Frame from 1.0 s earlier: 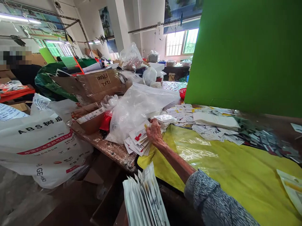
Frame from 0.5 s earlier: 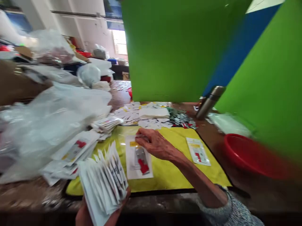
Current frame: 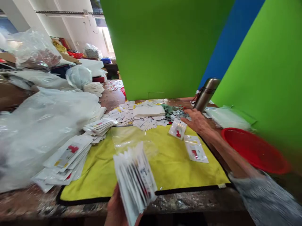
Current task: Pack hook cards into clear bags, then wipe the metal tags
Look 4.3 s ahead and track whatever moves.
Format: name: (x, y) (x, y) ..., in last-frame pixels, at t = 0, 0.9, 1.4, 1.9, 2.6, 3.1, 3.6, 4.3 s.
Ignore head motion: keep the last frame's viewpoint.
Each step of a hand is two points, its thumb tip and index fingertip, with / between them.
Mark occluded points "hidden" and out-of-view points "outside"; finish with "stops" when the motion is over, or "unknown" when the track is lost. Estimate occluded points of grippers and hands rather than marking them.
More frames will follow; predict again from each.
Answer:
thick stack of white hook card packets: (135, 181) outside outside outside outside outside outside outside
right hand: (178, 119)/(181, 120) outside/(120, 218) outside outside outside outside outside outside

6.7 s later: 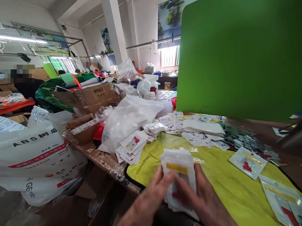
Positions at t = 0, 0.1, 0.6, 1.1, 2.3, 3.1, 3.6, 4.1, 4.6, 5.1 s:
thick stack of white hook card packets: (179, 181) (181, 162) (175, 142) (173, 132) (177, 133) (184, 132) (186, 136) (208, 156) (263, 204) outside
stack of white hook card packets: (155, 129) (155, 129) (155, 129) (157, 131) (163, 133) (161, 135) (160, 136) (157, 133) stops
left hand: (167, 171)/(170, 163) (160, 143)/(165, 144) (158, 127)/(156, 125) (158, 129)/(156, 122) (172, 121)/(167, 122) (164, 131)/(160, 127) (161, 124)/(159, 125) (178, 133)/(175, 135) (248, 205)/(238, 181) outside/(250, 209)
right hand: (177, 178)/(178, 168) (179, 155)/(178, 149) (173, 138)/(174, 135) (172, 126)/(175, 126) (174, 127)/(175, 124) (183, 128)/(184, 125) (185, 134)/(186, 132) unknown

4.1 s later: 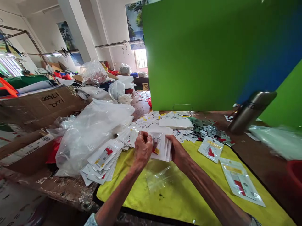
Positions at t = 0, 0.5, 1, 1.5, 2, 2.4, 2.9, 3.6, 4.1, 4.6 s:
thick stack of white hook card packets: (180, 153) (221, 190) (225, 208) (231, 222) outside outside (202, 216) (212, 220) (218, 216) (214, 213)
clear plastic bag: (163, 176) (163, 176) (163, 176) (163, 176) (163, 176) (163, 160) (163, 165) (166, 171) (167, 167) (165, 162)
left hand: (151, 136)/(149, 138) (211, 195)/(203, 173) (230, 221)/(215, 196) (235, 225)/(220, 201) outside/(215, 216) (164, 176)/(166, 177) (171, 185)/(173, 187) (147, 148)/(149, 149) (171, 197)/(170, 185) (163, 182)/(164, 187)

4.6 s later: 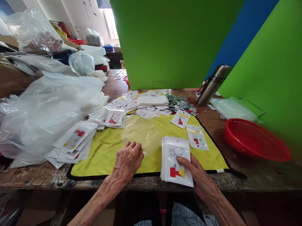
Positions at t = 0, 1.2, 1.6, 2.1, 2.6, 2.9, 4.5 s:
thick stack of white hook card packets: (176, 161) (162, 157) (160, 151) (155, 143) (157, 143) (154, 139) (154, 139)
clear plastic bag: (143, 135) (145, 135) (145, 137) (150, 134) (155, 138) (156, 140) (151, 143)
left hand: (139, 150)/(140, 154) (140, 156)/(144, 155) (141, 160)/(143, 166) (147, 160)/(148, 164) (144, 159)/(149, 161) (146, 161)/(150, 162) (121, 140)/(125, 136)
right hand: (177, 156)/(175, 148) (160, 150)/(158, 143) (160, 144)/(166, 139) (160, 141)/(161, 136) (162, 154)/(167, 146) (170, 170)/(170, 163) (145, 141)/(141, 144)

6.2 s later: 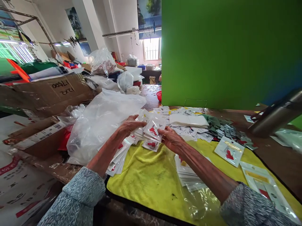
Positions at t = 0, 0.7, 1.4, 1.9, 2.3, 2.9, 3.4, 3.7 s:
stack of white hook card packets: (151, 130) (151, 162) (144, 164) outside outside outside outside outside
left hand: (149, 124)/(147, 119) (154, 168)/(147, 152) (152, 176)/(146, 159) outside outside outside outside outside
right hand: (156, 130)/(160, 127) (154, 173)/(159, 160) (150, 182)/(150, 164) outside outside outside outside outside

